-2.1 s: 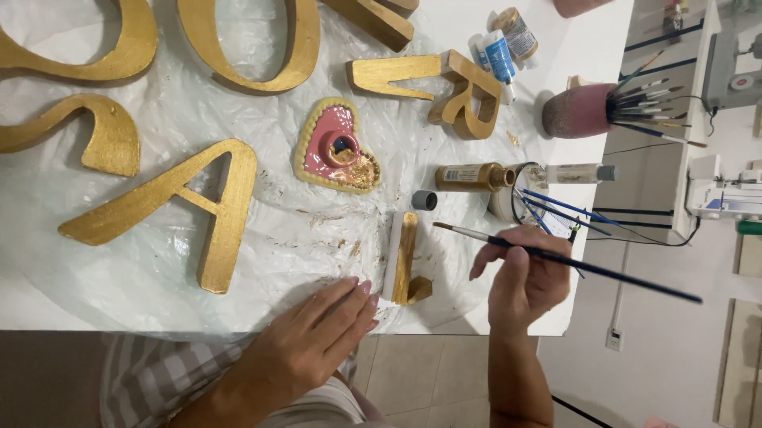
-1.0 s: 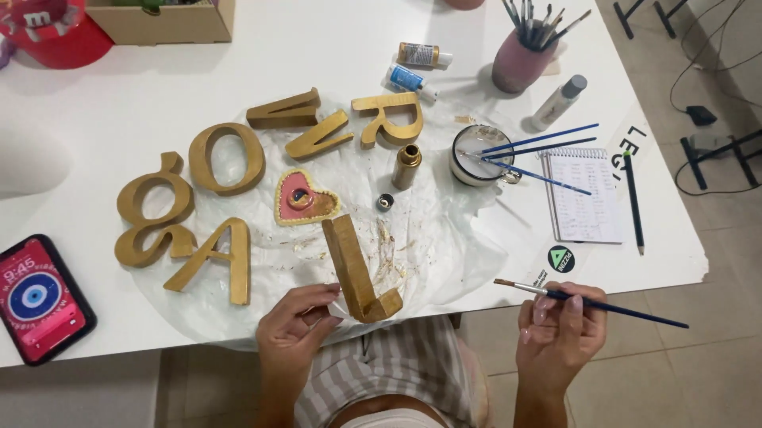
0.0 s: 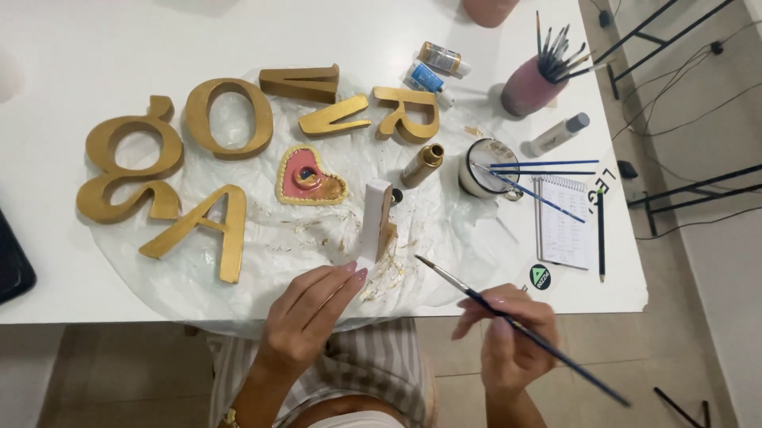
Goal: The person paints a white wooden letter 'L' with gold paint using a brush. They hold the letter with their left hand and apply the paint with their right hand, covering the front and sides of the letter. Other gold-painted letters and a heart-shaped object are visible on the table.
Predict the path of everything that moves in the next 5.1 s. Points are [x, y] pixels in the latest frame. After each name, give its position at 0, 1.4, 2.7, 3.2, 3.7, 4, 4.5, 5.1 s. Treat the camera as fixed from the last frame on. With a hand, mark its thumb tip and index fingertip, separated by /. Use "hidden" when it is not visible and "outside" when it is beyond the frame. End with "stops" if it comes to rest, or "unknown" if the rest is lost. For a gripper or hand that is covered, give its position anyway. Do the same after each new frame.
wooden letter L: [376, 227] [362, 219] [367, 225] [357, 225] [358, 223] stops
blue-handled paintbrush: [522, 329] [455, 270] [460, 308] [422, 319] [420, 316] [415, 314] [424, 308] [425, 310]
right hand: [498, 313]/[494, 304] [441, 261]/[441, 259] [445, 293]/[442, 289] [427, 332]/[425, 320] [428, 325]/[427, 317] [419, 324]/[418, 315] [429, 312]/[425, 311] [430, 312]/[432, 310]

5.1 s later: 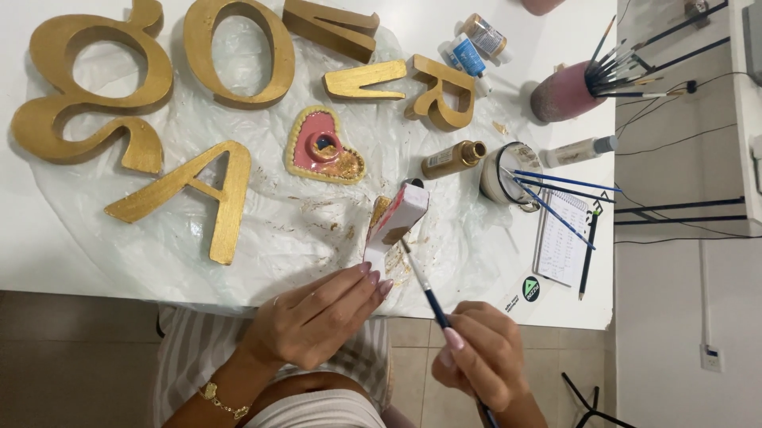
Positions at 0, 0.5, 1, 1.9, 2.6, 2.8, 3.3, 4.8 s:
wooden letter L: [395, 224] [397, 224] [396, 225] [397, 225] [392, 230] [392, 234] [369, 241] [344, 242]
blue-handled paintbrush: [449, 333] [455, 335] [457, 334] [483, 320] [542, 334] [539, 311] [511, 328] [573, 341]
left hand: [378, 288]/[383, 283] [379, 289]/[384, 284] [377, 290]/[383, 285] [379, 285]/[384, 283] [381, 290]/[382, 288] [370, 291]/[369, 292] [339, 299]/[339, 293] [313, 287]/[319, 295]
right hand: [454, 335]/[459, 336] [465, 328]/[467, 338] [470, 329]/[473, 341] [485, 324]/[489, 331] [531, 332]/[543, 326] [532, 306]/[516, 297] [480, 318]/[482, 310] [517, 308]/[526, 307]

